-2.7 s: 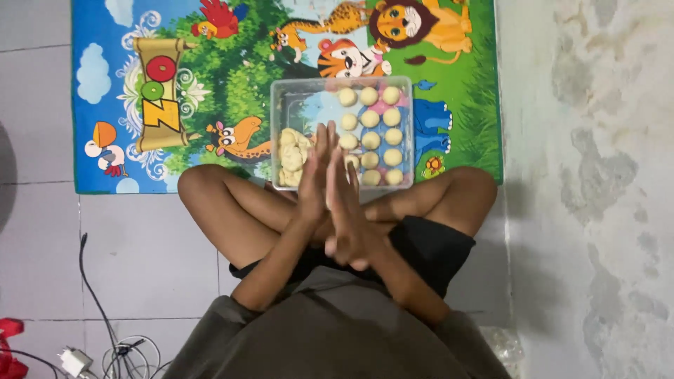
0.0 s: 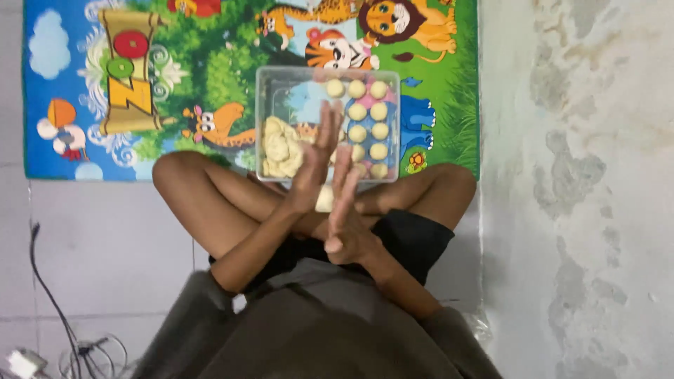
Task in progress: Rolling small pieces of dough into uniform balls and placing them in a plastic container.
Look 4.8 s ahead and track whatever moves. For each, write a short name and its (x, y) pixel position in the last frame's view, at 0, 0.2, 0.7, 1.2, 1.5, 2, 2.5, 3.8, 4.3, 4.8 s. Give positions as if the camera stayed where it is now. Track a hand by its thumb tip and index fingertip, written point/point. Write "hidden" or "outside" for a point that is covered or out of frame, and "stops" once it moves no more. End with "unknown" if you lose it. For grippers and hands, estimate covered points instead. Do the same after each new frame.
small dough ball: (325, 198) (352, 201) (315, 205) (322, 221) (328, 218) (342, 210) hidden (337, 200) (326, 178) (323, 123)
left hand: (307, 154)/(334, 120) (332, 199)/(347, 142) (293, 184)/(313, 144) (327, 202)/(323, 173) (307, 196)/(315, 154) (301, 212)/(316, 160) (283, 176)/(297, 131) (293, 187)/(309, 111) (276, 171)/(303, 111) (322, 156)/(332, 137)
right hand: (335, 242)/(357, 169) (362, 223)/(400, 143) (312, 233)/(340, 172) (318, 269)/(332, 197) (304, 285)/(315, 191) (333, 229)/(345, 155) (312, 269)/(314, 187) (334, 148)/(350, 142) (344, 180)/(341, 109) (335, 149)/(369, 111)

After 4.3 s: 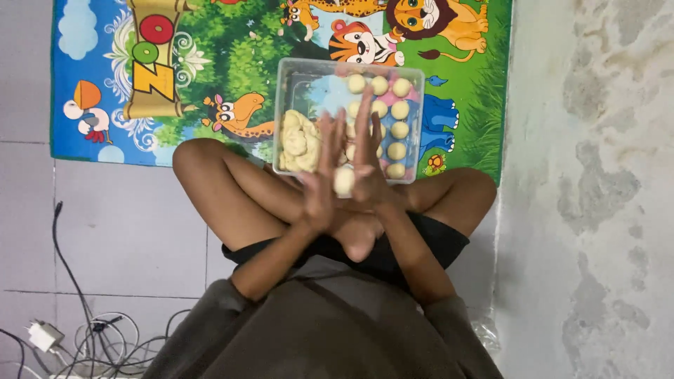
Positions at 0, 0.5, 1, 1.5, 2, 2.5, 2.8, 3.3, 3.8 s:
small dough ball: (343, 180) (339, 122) (337, 99) (341, 87) (333, 80) (338, 79) (339, 79) (339, 81) (336, 86)
left hand: (292, 170)/(322, 110) (336, 156)/(346, 137) (338, 92)/(326, 85) (336, 109)/(340, 78) (333, 92)/(330, 76) (333, 90)/(328, 75) (333, 92)/(339, 75) (333, 91)/(337, 76) (294, 170)/(313, 136)
right hand: (360, 183)/(360, 110) (349, 149)/(386, 113) (355, 160)/(358, 150) (346, 162)/(347, 160) (347, 161)/(348, 162) (347, 159)/(349, 161) (347, 159)/(349, 162) (342, 161)/(347, 162) (320, 168)/(323, 154)

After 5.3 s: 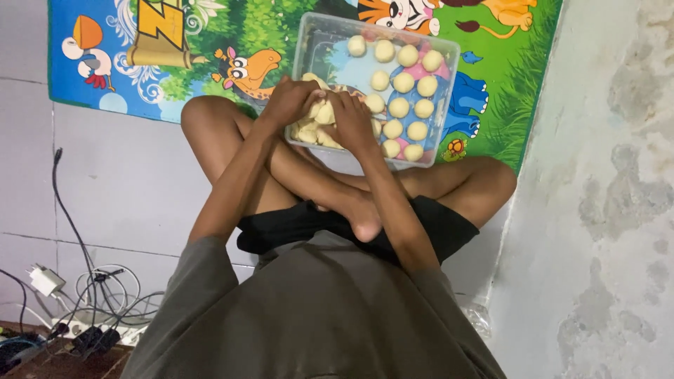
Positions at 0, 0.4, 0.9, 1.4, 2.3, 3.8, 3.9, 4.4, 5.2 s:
small piece of dough: hidden hidden hidden (316, 103) (344, 119) (357, 105) (365, 104) (394, 124) (372, 122)
large lump of dough: (318, 116) (330, 116) (330, 116) (339, 119) (324, 117) stops
left hand: (323, 90)/(314, 97) (320, 109)/(312, 94) (300, 97)/(316, 78) (314, 94)/(314, 77) (334, 122)/(338, 106) (342, 116)/(341, 52) (343, 112)/(349, 44) (390, 112)/(397, 100) (361, 112)/(372, 106)
right hand: (323, 131)/(327, 92) (359, 98)/(353, 95) (380, 100)/(357, 91) (316, 127)/(318, 110) (350, 121)/(350, 109) (354, 113)/(371, 70) (351, 129)/(377, 84) (409, 132)/(401, 157) (365, 164)/(378, 161)

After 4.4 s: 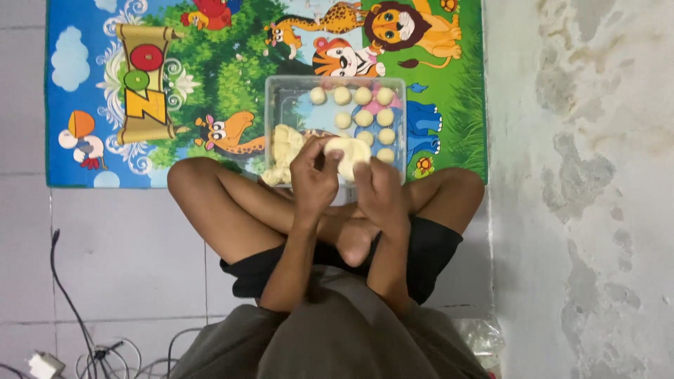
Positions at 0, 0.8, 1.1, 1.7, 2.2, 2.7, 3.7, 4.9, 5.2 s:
small piece of dough: (347, 156) (328, 158) (350, 171) (335, 166) (339, 159) (345, 162) (340, 151) (344, 157) (345, 150)
left hand: (341, 147)/(344, 138) (320, 153)/(327, 146) (337, 167)/(351, 149) (335, 165)/(337, 145) (330, 158)/(331, 142) (329, 154)/(330, 128) (335, 156)/(335, 151) (329, 155)/(335, 141) (338, 166)/(337, 148)
right hand: (358, 159)/(359, 182) (328, 191)/(340, 188) (360, 168)/(351, 179) (327, 176)/(344, 181) (343, 168)/(345, 177) (352, 159)/(352, 179) (347, 154)/(341, 177) (347, 157)/(343, 177) (348, 150)/(346, 181)

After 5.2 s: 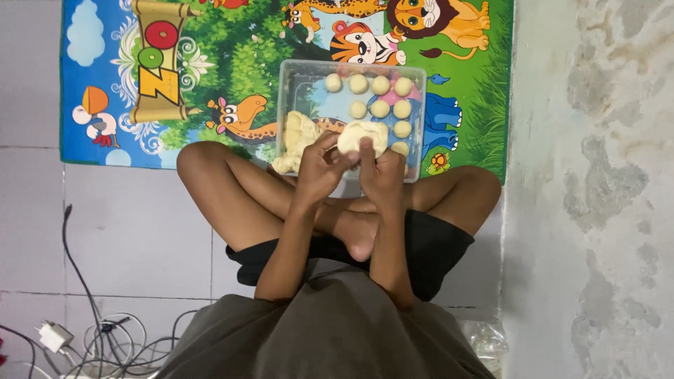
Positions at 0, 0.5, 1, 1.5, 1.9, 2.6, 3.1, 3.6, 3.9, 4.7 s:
small piece of dough: (362, 139) (359, 142) (343, 149) (370, 141) (336, 152) (346, 151) (359, 147) (341, 150) (362, 150) (358, 155)
left hand: (354, 156)/(353, 137) (348, 156)/(356, 135) (340, 145)/(346, 137) (359, 161)/(359, 143) (324, 144)/(330, 141) (334, 144)/(341, 138) (346, 141)/(340, 110) (325, 131)/(338, 141) (343, 134)/(354, 139) (345, 145)/(358, 142)
right hand: (366, 140)/(362, 172) (360, 142)/(360, 169) (353, 159)/(355, 181) (382, 142)/(366, 163) (348, 161)/(348, 152) (352, 165)/(360, 187) (364, 140)/(360, 162) (348, 177)/(343, 177) (361, 150)/(360, 168) (354, 159)/(368, 176)

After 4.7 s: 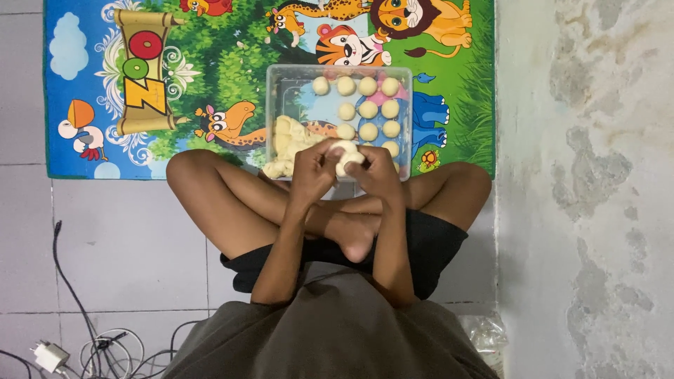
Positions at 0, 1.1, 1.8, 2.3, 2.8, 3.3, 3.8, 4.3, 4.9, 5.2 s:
small piece of dough: (348, 157) (345, 151) (342, 159) (347, 151) (336, 161) (349, 158) (340, 176) (349, 155) (337, 163) (343, 154)
left hand: (335, 148)/(347, 144) (332, 145)/(324, 113) (339, 144)/(345, 126) (317, 146)/(336, 148) (328, 156)/(337, 143) (332, 162)/(338, 126) (337, 167)/(349, 157) (352, 171)/(333, 125) (332, 158)/(341, 131) (346, 161)/(319, 121)
right hand: (344, 161)/(359, 177) (355, 147)/(354, 173) (341, 166)/(355, 181) (350, 144)/(350, 165) (340, 167)/(356, 178) (358, 147)/(357, 175) (333, 187)/(351, 175) (353, 154)/(354, 166) (339, 161)/(351, 185) (354, 148)/(346, 175)

